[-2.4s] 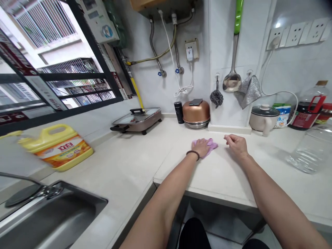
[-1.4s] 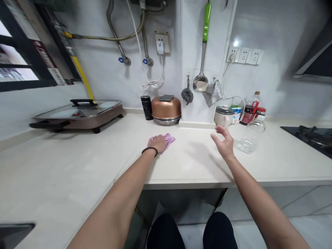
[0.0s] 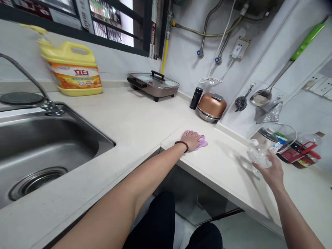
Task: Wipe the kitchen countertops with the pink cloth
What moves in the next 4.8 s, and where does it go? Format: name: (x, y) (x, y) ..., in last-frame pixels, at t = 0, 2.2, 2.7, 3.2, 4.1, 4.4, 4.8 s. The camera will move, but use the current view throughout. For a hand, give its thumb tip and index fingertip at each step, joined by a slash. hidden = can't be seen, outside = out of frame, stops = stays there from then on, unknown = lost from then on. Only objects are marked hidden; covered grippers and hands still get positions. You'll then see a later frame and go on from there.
pink cloth: (198, 141) hidden hidden hidden (199, 129) (187, 132) (210, 163)
clear plastic water bottle: (259, 155) (291, 173) stops
right hand: (254, 161)/(268, 150) (257, 143)/(250, 144) (249, 145)/(244, 148) (240, 142)/(237, 146) (242, 146)/(238, 150) stops

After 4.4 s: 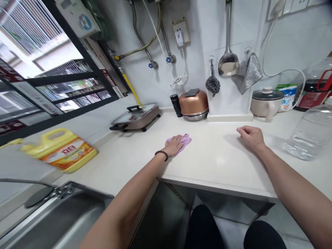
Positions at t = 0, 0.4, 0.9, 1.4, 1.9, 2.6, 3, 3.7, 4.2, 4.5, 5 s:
pink cloth: (181, 142) (212, 166) (244, 171) (139, 153) (191, 138) (168, 127) (192, 127) (228, 146) (175, 141) (210, 143) (229, 144)
left hand: (184, 142)/(186, 136) (215, 173)/(222, 165) (247, 180)/(254, 170) (144, 152)/(144, 147) (192, 138)/(192, 133) (172, 128)/(169, 123) (194, 127)/(193, 123) (230, 148)/(231, 139) (178, 141)/(177, 135) (216, 145)/(214, 136) (233, 135)/(229, 125)
right hand: (238, 128)/(239, 134) (237, 127)/(238, 132) (241, 127)/(242, 133) (239, 129)/(241, 135) (234, 131)/(236, 135) (230, 135)/(232, 139) (230, 133)/(232, 137) (235, 132)/(237, 135) (234, 130)/(236, 135) (233, 131)/(236, 135) (234, 130)/(236, 130)

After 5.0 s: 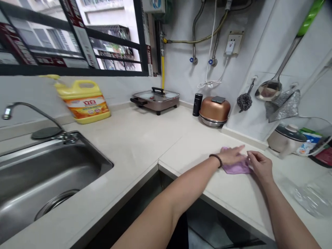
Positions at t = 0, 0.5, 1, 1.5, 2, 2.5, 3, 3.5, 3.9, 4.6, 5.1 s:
pink cloth: (237, 164) (229, 164) (265, 159) (235, 147) (263, 168) (275, 198) (267, 158) (262, 171) (257, 198) (240, 154) (233, 188)
left hand: (246, 157)/(244, 146) (230, 135)/(227, 142) (237, 145)/(233, 150) (230, 142)/(228, 147) (230, 143)/(227, 148) (236, 150)/(232, 155) (237, 149)/(233, 153) (232, 144)/(229, 148) (234, 145)/(232, 149) (233, 142)/(231, 145) (231, 141)/(229, 144)
right hand: (249, 153)/(248, 153) (228, 166)/(224, 158) (261, 157)/(262, 154) (230, 149)/(229, 143) (260, 169)/(259, 162) (273, 201)/(267, 185) (263, 157)/(265, 153) (260, 173)/(257, 163) (256, 204)/(249, 184) (234, 157)/(234, 150) (231, 194)/(225, 177)

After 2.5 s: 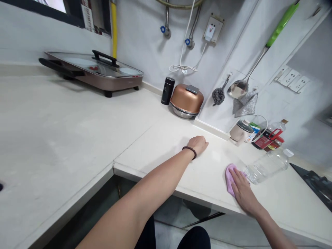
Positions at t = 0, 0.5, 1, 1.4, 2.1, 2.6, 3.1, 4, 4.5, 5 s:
pink cloth: (233, 179) (227, 147) (225, 159) (223, 183) (209, 146) (204, 179) (208, 137) (223, 168) (222, 145) (234, 183)
left hand: (207, 143)/(203, 148) (208, 142)/(204, 146) (204, 137)/(200, 141) (206, 138)/(203, 142) (205, 135)/(202, 138) (204, 134)/(201, 138) (201, 131)/(198, 121) (205, 136)/(203, 132) (206, 137)/(202, 138) (203, 138)/(201, 140)
right hand: (232, 182)/(228, 170) (225, 147)/(226, 143) (224, 161)/(221, 153) (222, 188)/(217, 173) (204, 150)/(204, 143) (203, 185)/(197, 170) (194, 144)/(195, 137) (223, 173)/(218, 162) (218, 148)/(219, 144) (234, 188)/(228, 173)

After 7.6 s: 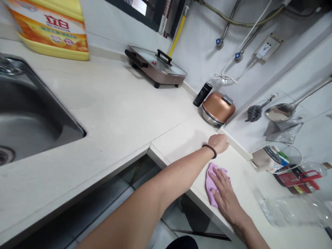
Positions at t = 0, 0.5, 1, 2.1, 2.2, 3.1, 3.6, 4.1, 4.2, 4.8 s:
pink cloth: (214, 183) (209, 162) (205, 145) (233, 156) (232, 156) (245, 185) (244, 171) (259, 229) (274, 247) (279, 230)

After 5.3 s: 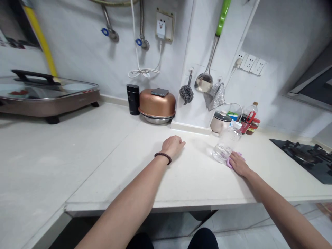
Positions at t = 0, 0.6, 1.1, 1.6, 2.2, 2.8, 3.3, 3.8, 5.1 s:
pink cloth: (233, 160) (229, 145) (227, 142) (230, 143) (239, 157) (253, 174) (242, 144) (226, 138) (264, 161)
left hand: (183, 143)/(181, 147) (183, 144)/(180, 149) (184, 145)/(181, 149) (183, 144)/(181, 149) (182, 144)/(179, 149) (189, 148)/(185, 153) (191, 152)/(188, 157) (192, 150)/(188, 155) (193, 149)/(188, 154)
right hand: (229, 159)/(225, 156) (223, 144)/(220, 140) (223, 141)/(220, 138) (223, 141)/(221, 138) (237, 158)/(233, 152) (253, 177)/(245, 167) (238, 142)/(236, 140) (223, 138)/(221, 135) (261, 159)/(257, 155)

